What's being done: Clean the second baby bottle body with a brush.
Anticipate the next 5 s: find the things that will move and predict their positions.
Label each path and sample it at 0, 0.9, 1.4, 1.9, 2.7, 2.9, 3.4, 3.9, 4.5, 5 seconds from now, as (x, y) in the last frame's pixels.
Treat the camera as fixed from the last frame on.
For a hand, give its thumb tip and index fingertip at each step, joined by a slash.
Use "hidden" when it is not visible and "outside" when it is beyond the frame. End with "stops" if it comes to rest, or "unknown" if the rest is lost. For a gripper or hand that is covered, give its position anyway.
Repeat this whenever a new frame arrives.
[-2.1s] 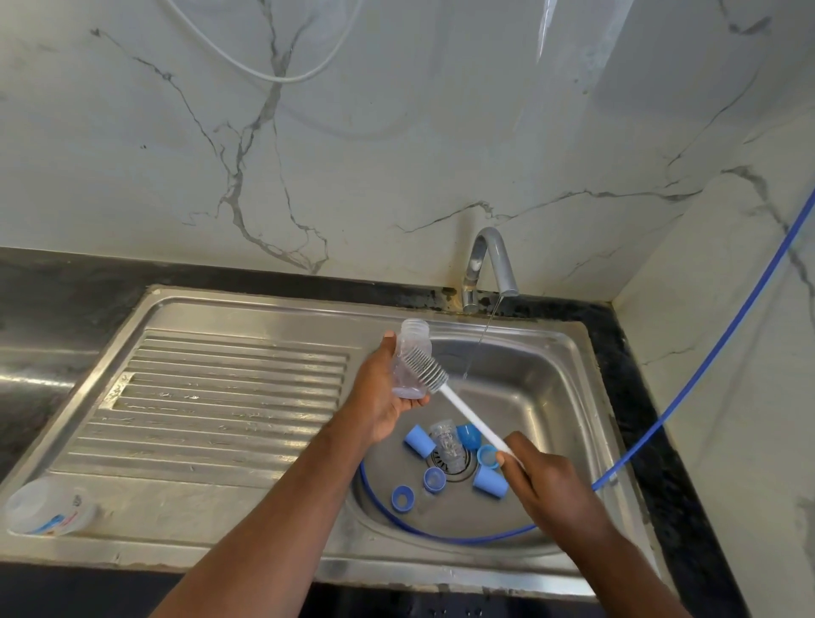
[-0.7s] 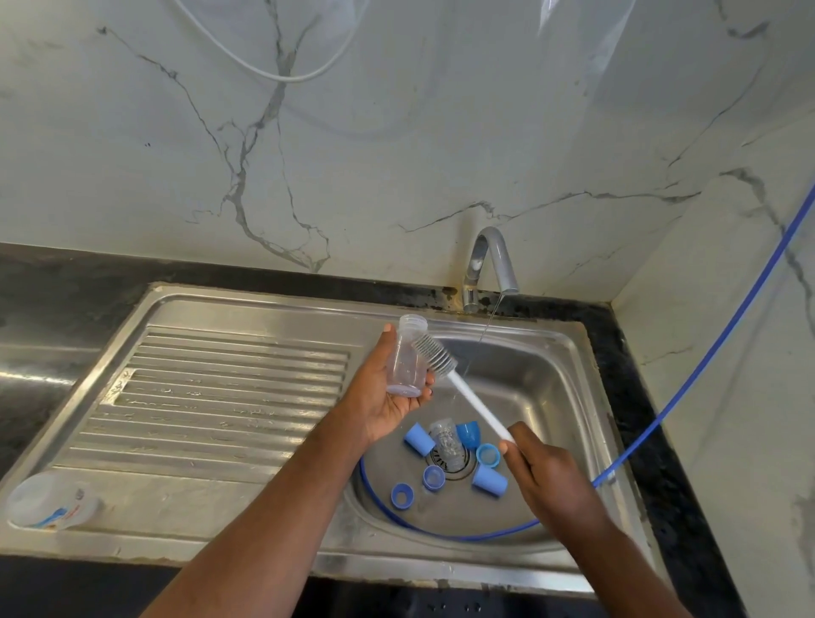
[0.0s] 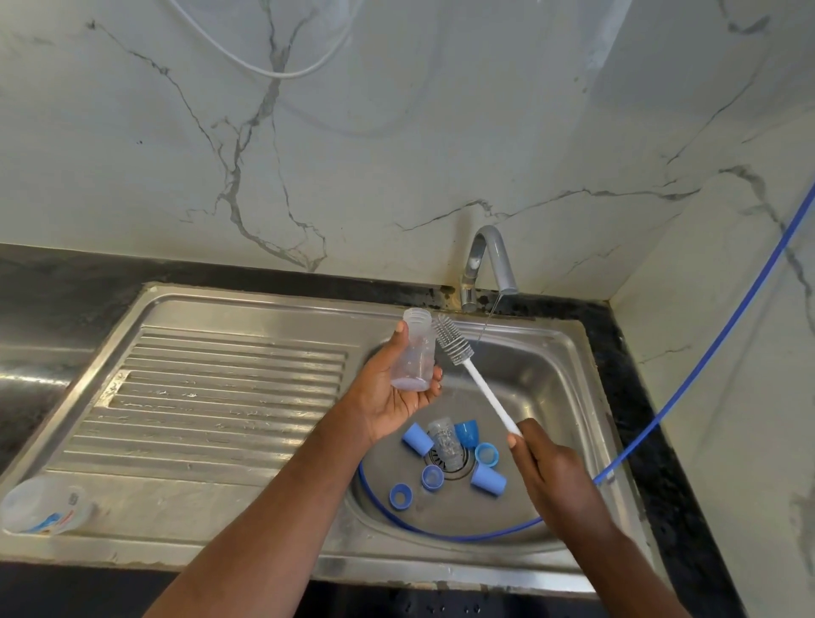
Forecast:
white and grey bottle brush: (516, 432) (518, 430) (512, 443) (511, 447) (506, 448) (502, 449) (505, 456) (514, 451) (527, 442) (523, 449)
left hand: (413, 327)/(439, 342) (409, 327)/(434, 348) (403, 329)/(431, 343) (400, 329)/(427, 339) (381, 322)/(421, 337) (385, 321)/(425, 338) (404, 324)/(429, 345) (405, 326)/(437, 342) (397, 333)/(432, 349) (396, 333)/(431, 347)
right hand: (512, 447)/(519, 452) (511, 442)/(522, 448) (508, 452)/(518, 460) (504, 453)/(516, 462) (499, 456)/(510, 462) (490, 450)/(502, 459) (494, 459)/(507, 466) (503, 459)/(515, 466) (515, 453)/(529, 459) (513, 460)/(528, 468)

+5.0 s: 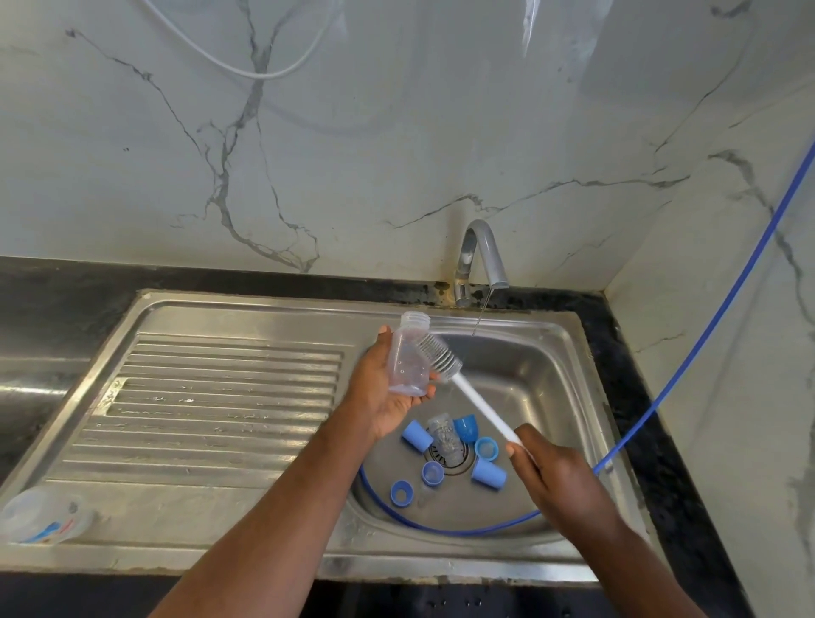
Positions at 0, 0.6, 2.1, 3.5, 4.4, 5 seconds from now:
clear plastic baby bottle body: (410, 354) (410, 358) (378, 374) (388, 351) (406, 365) (400, 360)
white and grey bottle brush: (518, 442) (518, 436) (477, 450) (513, 448) (519, 442) (511, 431)
left hand: (388, 331)/(424, 343) (393, 327)/(426, 341) (391, 357)/(380, 357) (398, 340)/(390, 334) (425, 381)/(406, 352) (417, 373)/(398, 350)
right hand: (509, 453)/(523, 461) (509, 445)/(526, 456) (469, 462)/(477, 461) (507, 449)/(508, 456) (516, 433)/(518, 462) (512, 419)/(514, 448)

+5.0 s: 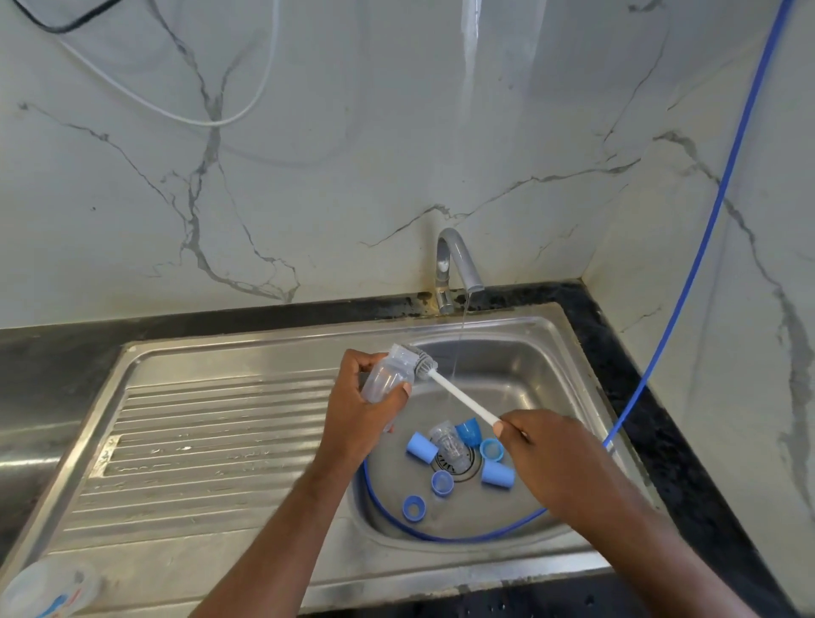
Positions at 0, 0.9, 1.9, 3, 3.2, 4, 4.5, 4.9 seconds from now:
clear plastic baby bottle body: (388, 376) (399, 386) (390, 364) (355, 367) (366, 371) (377, 374) (364, 349) (362, 350)
white and grey bottle brush: (504, 429) (514, 396) (477, 396) (524, 412) (530, 420) (489, 438) (503, 409) (516, 408)
left hand: (407, 386)/(385, 367) (401, 375)/(411, 364) (405, 385)/(373, 348) (379, 372)/(363, 350) (377, 380)/(355, 345) (381, 354)/(375, 340) (347, 327)/(355, 323) (352, 321)/(355, 322)
right hand: (503, 418)/(510, 446) (506, 386)/(523, 422) (477, 396)/(512, 430) (521, 407)/(558, 442) (520, 415)/(555, 438) (480, 427)/(489, 454) (497, 416)/(509, 409) (508, 410)/(513, 406)

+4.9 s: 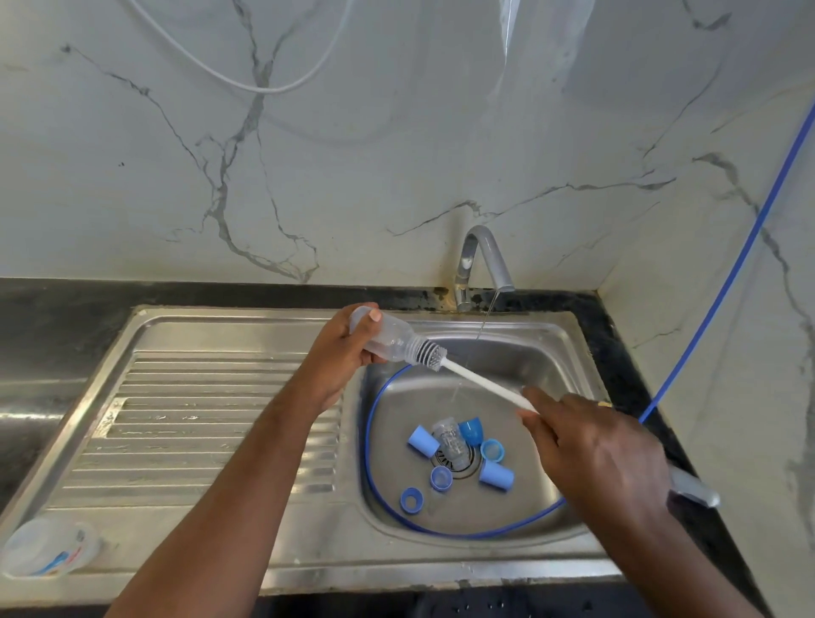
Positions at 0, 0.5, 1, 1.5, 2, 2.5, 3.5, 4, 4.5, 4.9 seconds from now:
clear plastic baby bottle body: (388, 338) (392, 353) (386, 349) (413, 349) (398, 332) (419, 334) (405, 334) (415, 329) (399, 334) (410, 326)
white and grey bottle brush: (541, 412) (496, 420) (477, 420) (499, 420) (470, 419) (503, 417) (490, 416) (479, 420) (472, 416) (463, 421)
left hand: (383, 307)/(383, 309) (383, 309)/(392, 321) (386, 304)/(388, 315) (387, 317)/(403, 322) (395, 284)/(402, 296) (400, 293)/(428, 318) (394, 291)/(418, 311) (385, 297)/(420, 311) (395, 293)/(405, 305) (393, 290)/(421, 311)
right hand: (534, 412)/(538, 409) (497, 439)/(489, 417) (463, 458)/(468, 446) (497, 431)/(497, 421) (472, 411)/(465, 433) (490, 422)/(496, 411) (486, 417)/(501, 435) (472, 412)/(487, 444) (465, 423)/(485, 455) (460, 412)/(473, 451)

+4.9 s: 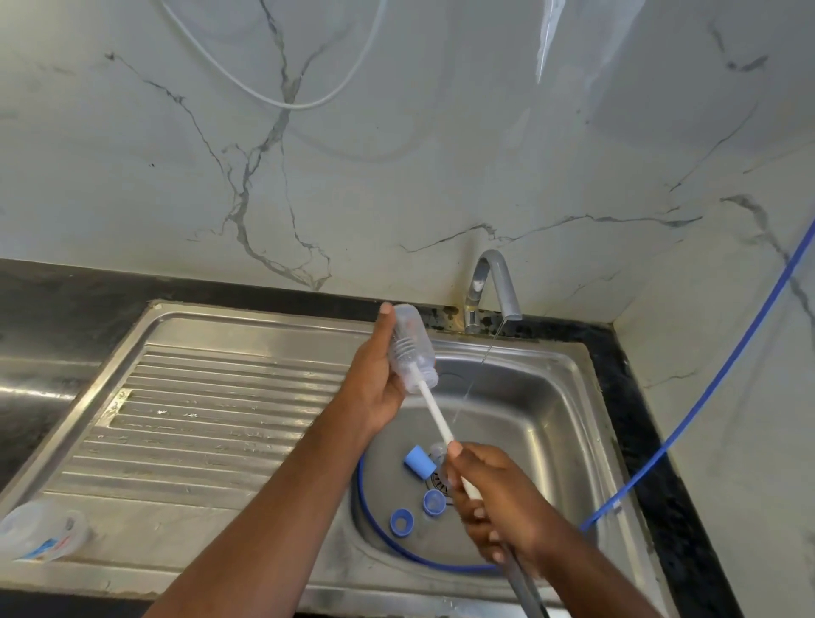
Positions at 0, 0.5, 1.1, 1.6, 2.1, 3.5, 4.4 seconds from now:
clear plastic baby bottle body: (411, 347) (406, 351) (405, 363) (388, 350) (406, 357) (414, 365) (459, 428)
white and grey bottle brush: (456, 451) (461, 441) (462, 452) (465, 479) (464, 466) (469, 472) (586, 533)
left hand: (397, 309)/(424, 332) (400, 308)/(418, 327) (390, 323)/(409, 345) (371, 309)/(408, 329) (400, 312)/(429, 339) (408, 326)/(419, 357) (465, 411)/(469, 417)
right hand: (453, 442)/(463, 484) (446, 445)/(462, 482) (448, 449)/(466, 486) (438, 443)/(456, 490) (453, 436)/(468, 485) (445, 451)/(456, 489) (561, 530)/(547, 514)

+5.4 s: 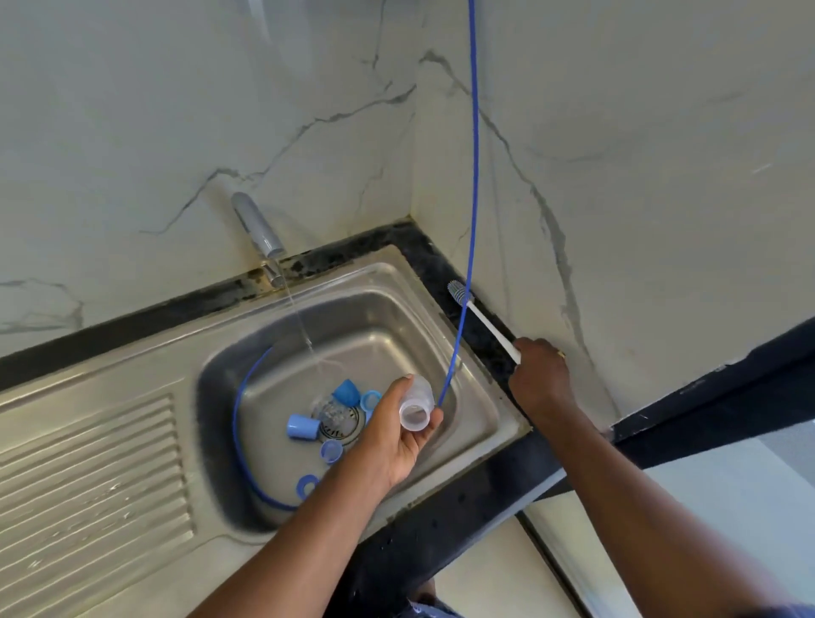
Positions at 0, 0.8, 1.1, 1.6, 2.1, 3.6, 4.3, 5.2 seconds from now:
clear plastic baby bottle body: (415, 401) (329, 356) (314, 333) (304, 363) (311, 375) (340, 349) (292, 324) (282, 329)
white and grey bottle brush: (521, 361) (430, 322) (430, 322) (414, 370) (413, 358) (486, 326) stops
left hand: (414, 377)/(420, 393) (322, 337)/(334, 351) (309, 320)/(317, 327) (298, 350)/(301, 354) (306, 360)/(309, 367) (334, 334)/(337, 340) (277, 311)/(290, 303) (253, 308)/(272, 309)
right hand: (521, 376)/(518, 350) (384, 328)/(379, 327) (332, 320)/(332, 323) (389, 361)/(396, 360) (409, 361)/(402, 363) (405, 292)/(403, 294) (274, 288)/(289, 296) (285, 316)/(284, 289)

